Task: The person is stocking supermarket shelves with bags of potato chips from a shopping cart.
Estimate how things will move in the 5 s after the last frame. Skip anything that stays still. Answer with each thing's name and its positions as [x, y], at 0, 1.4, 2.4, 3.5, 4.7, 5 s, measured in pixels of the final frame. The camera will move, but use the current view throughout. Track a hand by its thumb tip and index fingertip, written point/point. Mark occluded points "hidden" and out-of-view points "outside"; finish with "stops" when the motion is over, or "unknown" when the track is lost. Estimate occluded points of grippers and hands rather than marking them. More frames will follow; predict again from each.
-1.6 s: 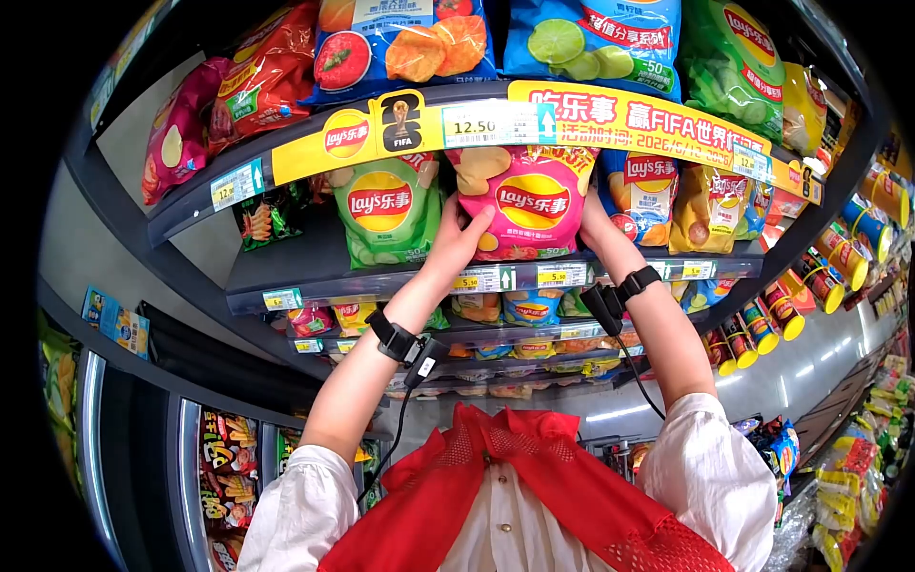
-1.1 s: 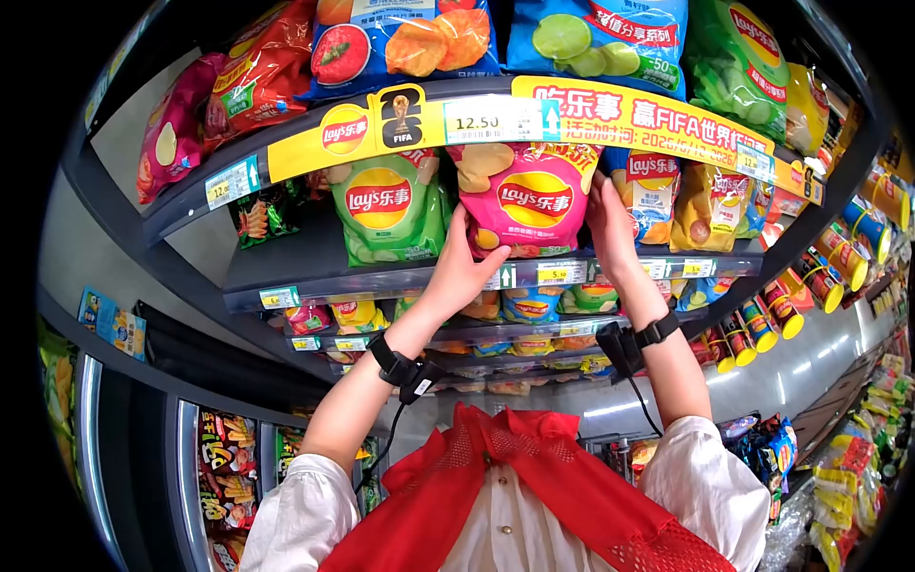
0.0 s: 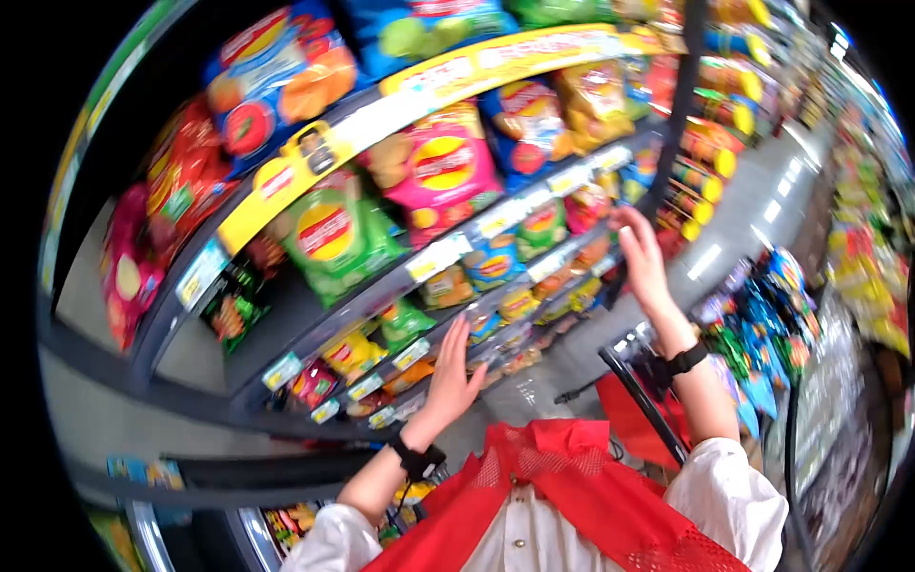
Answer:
black and blue wavy chip bag: hidden [757, 340] [731, 425] [410, 470] [470, 384] [465, 382]
left hand: [485, 362]/[467, 320] [763, 373]/[775, 360] [714, 371]/[715, 363] [343, 460]/[327, 471] [360, 433]/[316, 410] [403, 434]/[398, 428]
right hand: [620, 227]/[620, 204] [777, 508]/[773, 504] [775, 448]/[784, 419] [441, 440]/[441, 419] [534, 354]/[527, 340] [543, 338]/[531, 329]

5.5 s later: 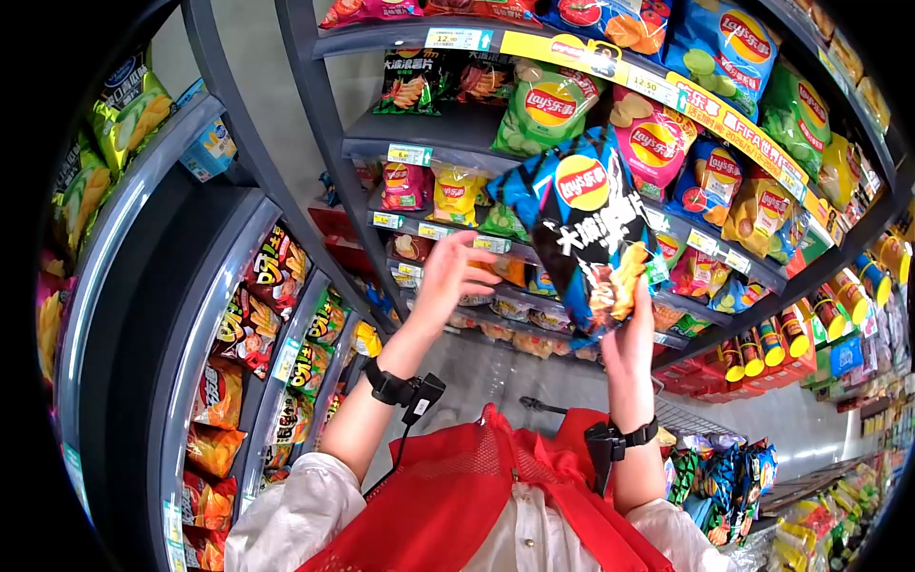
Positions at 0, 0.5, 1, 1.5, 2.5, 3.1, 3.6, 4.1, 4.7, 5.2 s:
black and blue wavy chip bag: [589, 232] [513, 242] [479, 218] [434, 96] [486, 95] [487, 95] [481, 84] stops
left hand: [461, 241]/[473, 232] [512, 284]/[507, 258] [459, 247]/[452, 219] [418, 102]/[419, 98] [472, 81]/[469, 69] [472, 93]/[503, 75] [480, 134]/[508, 105] [511, 302]/[547, 289] [678, 475]/[700, 477] [690, 463]/[697, 472]
right hand: [645, 276]/[620, 261] [604, 274]/[602, 263] [512, 238]/[512, 233] [458, 147]/[470, 114] [446, 132]/[458, 107] [442, 152]/[453, 126] [496, 197]/[515, 165] [631, 432]/[663, 427] [630, 547]/[631, 557] [671, 526]/[671, 534]

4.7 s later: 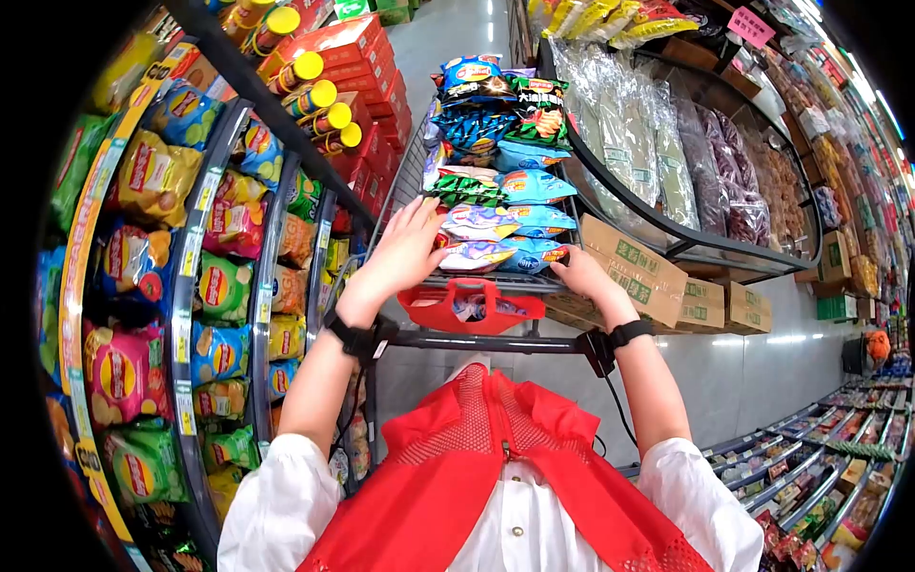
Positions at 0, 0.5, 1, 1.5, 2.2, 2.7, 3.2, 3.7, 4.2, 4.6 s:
black and green wavy chip bag: [463, 189] [478, 190] [463, 139] [480, 213] [340, 400] [231, 539] outside [274, 569] outside outside
left hand: [440, 247]/[443, 211] [448, 185]/[462, 172] [440, 142]/[436, 139] [409, 219]/[424, 219] [242, 431]/[259, 422] [254, 551]/[237, 534] outside outside outside/[261, 571] outside
right hand: [555, 260]/[569, 250] [527, 207]/[540, 198] [539, 184]/[551, 163] [554, 218]/[547, 191] [435, 377]/[423, 324] [267, 534]/[247, 507] [224, 547]/[219, 542] [223, 526]/[217, 519] [245, 570]/[242, 564] outside

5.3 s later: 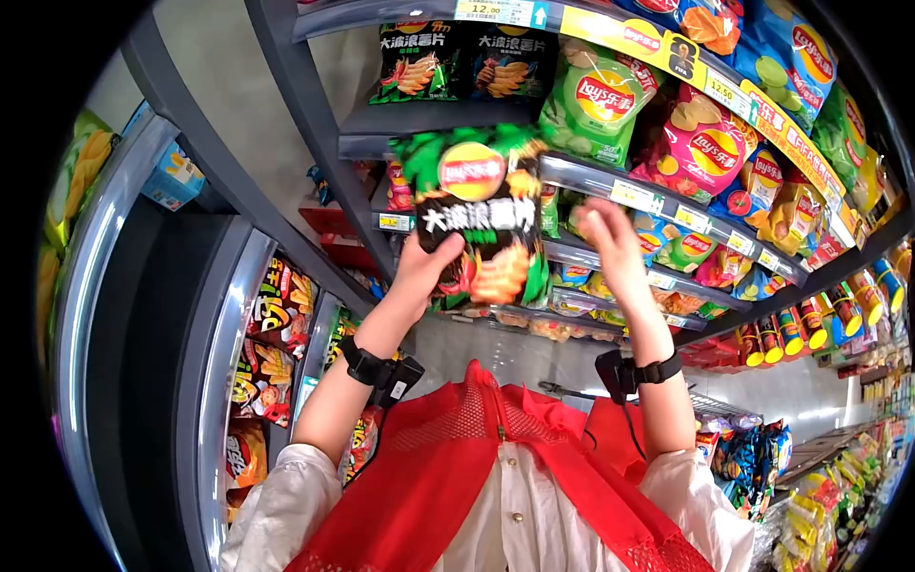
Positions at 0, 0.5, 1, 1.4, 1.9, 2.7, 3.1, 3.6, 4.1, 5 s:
black and green wavy chip bag: [479, 217] [479, 210] [537, 217] [561, 221] [538, 233] [581, 258] [576, 269] [556, 269] [505, 274] [564, 292]
left hand: [454, 224]/[450, 208] [461, 222]/[465, 212] [528, 231]/[520, 221] [525, 234]/[531, 216] [494, 231]/[507, 216] [497, 200]/[503, 192] [505, 215]/[506, 221] [485, 209]/[489, 212] [486, 222]/[489, 222] [518, 233]/[529, 234]
right hand: [588, 211]/[585, 200] [583, 241]/[578, 237] [626, 253]/[627, 255] [648, 247]/[646, 247] [626, 251]/[617, 245] [661, 236]/[663, 243] [663, 236]/[658, 244] [627, 255]/[615, 268] [605, 277]/[596, 286] [608, 275]/[594, 270]

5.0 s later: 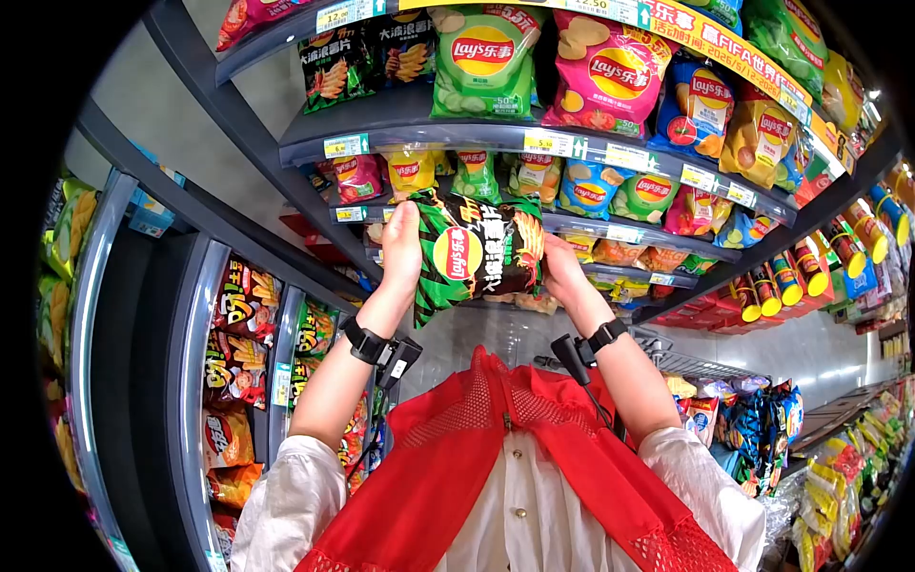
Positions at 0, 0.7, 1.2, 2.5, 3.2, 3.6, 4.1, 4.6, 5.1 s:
black and green wavy chip bag: [479, 250] [505, 235] [473, 214] [323, 77] [318, 86] stops
left hand: [407, 199]/[427, 199] [429, 250]/[439, 249] [398, 223]/[398, 216] [308, 106]/[282, 84] [309, 96]/[296, 79] [299, 78]/[297, 77] [293, 80]/[271, 77] [327, 108]/[299, 89] [507, 224]/[522, 204]
right hand: [534, 228]/[520, 226] [584, 212]/[577, 217] [582, 216]/[583, 213] [327, 67]/[354, 52] [321, 85]/[357, 70] [316, 88]/[349, 72] [325, 90]/[354, 64] [400, 168]/[399, 123] [656, 445]/[677, 440]

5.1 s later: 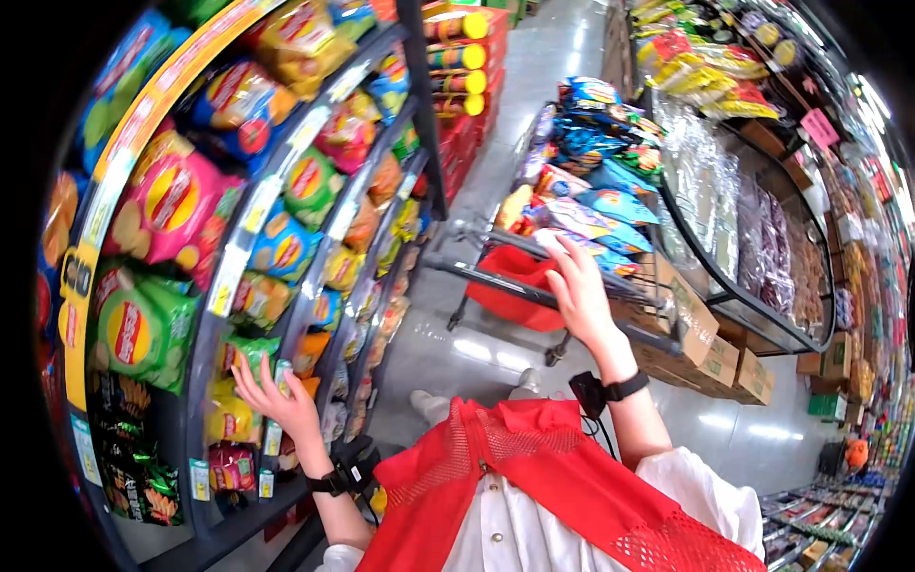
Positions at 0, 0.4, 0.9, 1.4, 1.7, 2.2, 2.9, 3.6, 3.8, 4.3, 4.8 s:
blue Lay's chip bag: [589, 96] [589, 96] [589, 96] [606, 112] [612, 162] [683, 314] [353, 405] [275, 447] [306, 419] [439, 322] [484, 288]
left hand: [280, 367]/[263, 349] [529, 194]/[532, 160] [582, 110]/[568, 110] [598, 116]/[592, 115] [604, 126]/[611, 119] [706, 305]/[720, 293] [343, 473]/[321, 428] [289, 497]/[261, 463] [313, 487]/[280, 446] [423, 401]/[379, 347] [482, 350]/[440, 311]
right hand: [549, 271]/[553, 245] [706, 310]/[706, 297] [687, 272]/[693, 260] [665, 251]/[668, 238] [674, 252]/[682, 229] [682, 337]/[695, 259] [386, 427]/[378, 401] [288, 396]/[277, 371] [324, 349]/[316, 317] [487, 218]/[482, 219] [533, 180]/[528, 182]

